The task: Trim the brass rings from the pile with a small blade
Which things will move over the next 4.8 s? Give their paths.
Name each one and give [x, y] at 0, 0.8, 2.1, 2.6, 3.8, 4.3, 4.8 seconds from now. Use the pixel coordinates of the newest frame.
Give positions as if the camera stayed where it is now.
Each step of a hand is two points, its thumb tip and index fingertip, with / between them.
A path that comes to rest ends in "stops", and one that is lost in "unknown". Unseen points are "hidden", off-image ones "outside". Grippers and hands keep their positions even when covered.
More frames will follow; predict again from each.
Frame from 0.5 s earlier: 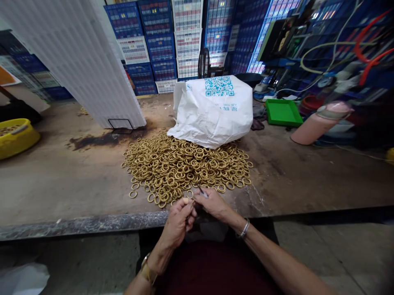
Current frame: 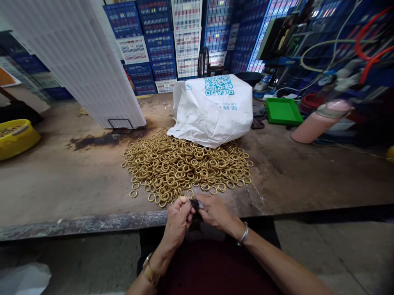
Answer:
small trimming blade: [198, 204] [190, 191] [202, 194] [197, 205] [207, 181] [206, 187] [207, 190]
left hand: [191, 200]/[191, 208] [183, 207]/[184, 205] [192, 202]/[193, 212] [190, 200]/[191, 209] [185, 200]/[185, 202] [192, 193]/[193, 195] [201, 199]/[197, 199]
right hand: [200, 208]/[196, 208] [195, 194]/[193, 190] [193, 197]/[196, 201] [200, 210]/[196, 212] [199, 182]/[199, 185] [196, 193]/[199, 196] [198, 195]/[200, 195]

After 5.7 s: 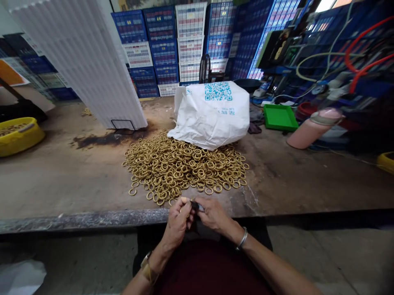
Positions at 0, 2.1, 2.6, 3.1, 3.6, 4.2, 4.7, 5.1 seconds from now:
small trimming blade: [198, 206] [202, 172] [195, 191] [199, 195] [203, 196] [202, 194] [198, 203] [196, 203]
right hand: [200, 211]/[196, 214] [204, 175]/[203, 173] [193, 196]/[194, 196] [196, 197]/[196, 200] [194, 195]/[194, 198] [193, 196]/[194, 200] [198, 205]/[194, 207] [199, 206]/[194, 206]

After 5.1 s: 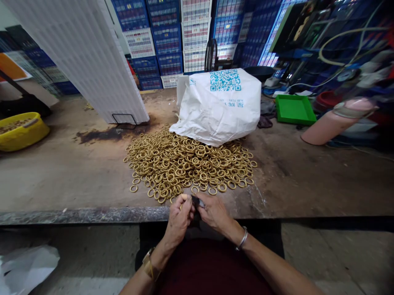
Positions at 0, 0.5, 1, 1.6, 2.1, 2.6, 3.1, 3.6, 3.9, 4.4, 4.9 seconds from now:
small trimming blade: [198, 202] [199, 192] [195, 189] [202, 198] [203, 196] [204, 193] [198, 204] [192, 196] [177, 201] [179, 204] [205, 193]
handful of brass rings: hidden [188, 222] [180, 219] hidden hidden hidden hidden [178, 237] [169, 239] [170, 240] [179, 230]
brass ring: hidden hidden hidden [193, 201] [192, 200] [193, 200] [190, 203] [187, 218] hidden hidden hidden
left hand: [191, 198]/[192, 207] [191, 205]/[193, 214] [181, 202]/[187, 205] [188, 197]/[188, 200] [191, 201]/[193, 209] [191, 202]/[191, 209] [189, 201]/[190, 211] [182, 217]/[183, 227] [175, 219]/[175, 227] [175, 222]/[176, 228] [190, 201]/[192, 198]
right hand: [201, 205]/[195, 205] [201, 195]/[198, 191] [196, 192]/[197, 187] [196, 199]/[194, 196] [193, 198]/[195, 202] [193, 195]/[195, 199] [196, 208]/[194, 212] [193, 199]/[190, 195] [177, 204]/[179, 201] [185, 204]/[181, 203] [196, 201]/[199, 203]

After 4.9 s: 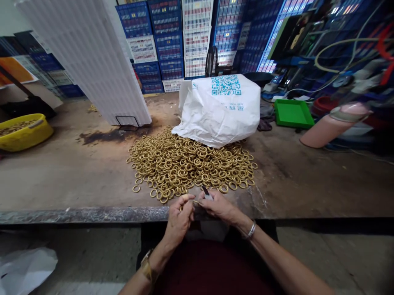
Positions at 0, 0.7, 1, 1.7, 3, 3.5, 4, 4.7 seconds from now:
small trimming blade: [207, 193] [206, 194] [207, 195] [199, 195] [193, 208] [189, 188] [193, 187] [199, 190]
handful of brass rings: [182, 229] [192, 217] [192, 217] [190, 226] hidden hidden hidden hidden
left hand: [193, 201]/[194, 198] [197, 200]/[198, 206] [194, 199]/[196, 205] [192, 205]/[193, 214] [185, 208]/[187, 219] [189, 232]/[189, 242] unknown
right hand: [198, 201]/[201, 203] [197, 198]/[200, 202] [203, 198]/[203, 202] [203, 199]/[200, 198] [197, 210]/[194, 211] [187, 189]/[189, 188] [192, 188]/[192, 188] [195, 191]/[193, 195]

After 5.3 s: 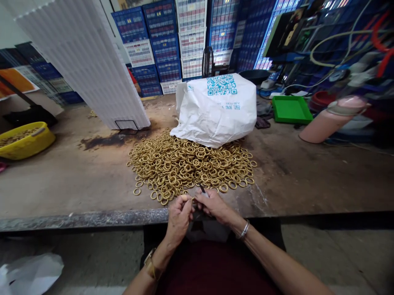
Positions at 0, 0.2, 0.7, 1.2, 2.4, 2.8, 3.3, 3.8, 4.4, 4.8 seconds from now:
small trimming blade: [204, 191] [204, 192] [204, 195] [197, 205] [198, 192] [200, 192] [204, 191] [197, 203] [183, 191] [185, 190]
brass ring: [194, 201] [194, 201] [193, 200] [189, 203] hidden hidden hidden hidden [172, 229] [171, 226]
brass ring: hidden hidden hidden hidden [189, 198] [191, 199] [194, 200] [192, 203] [176, 215] [172, 217]
left hand: [192, 199]/[194, 205] [193, 200]/[196, 207] [190, 200]/[191, 206] [188, 202]/[190, 210] [188, 198]/[189, 203] [191, 201]/[192, 207] [192, 201]/[194, 207] [190, 202]/[191, 212] [175, 210]/[177, 208] [171, 204]/[173, 208]
right hand: [194, 194]/[197, 198] [195, 196]/[198, 200] [198, 199]/[196, 201] [199, 206]/[193, 206] [189, 196]/[192, 197] [191, 196]/[194, 200] [197, 195]/[198, 200] [201, 206]/[197, 209] [184, 194]/[183, 190] [186, 193]/[183, 189]

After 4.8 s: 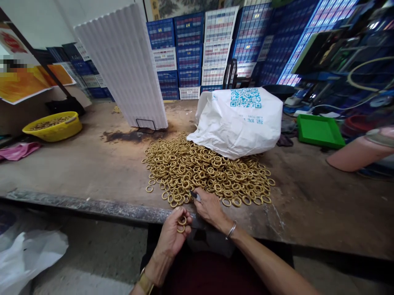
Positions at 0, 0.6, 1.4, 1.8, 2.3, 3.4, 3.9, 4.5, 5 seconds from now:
small trimming blade: [196, 196] [192, 197] [213, 198] [211, 199] [214, 198] [204, 201] [196, 193] [215, 200] [215, 199]
brass ring: hidden hidden [201, 207] [201, 206] [204, 206] [203, 214] [183, 216] hidden hidden
left hand: [183, 207]/[184, 211] [189, 208]/[189, 211] [200, 199]/[199, 203] [201, 202]/[201, 206] [205, 207]/[205, 216] [198, 213]/[198, 223] [182, 206]/[185, 210] [203, 205]/[204, 209] [205, 206]/[205, 215]
right hand: [197, 199]/[194, 195] [195, 200]/[192, 195] [203, 199]/[204, 204] [202, 201]/[203, 206] [204, 200]/[205, 204] [205, 205]/[201, 204] [197, 195]/[196, 196] [206, 202]/[208, 209] [206, 200]/[207, 206]

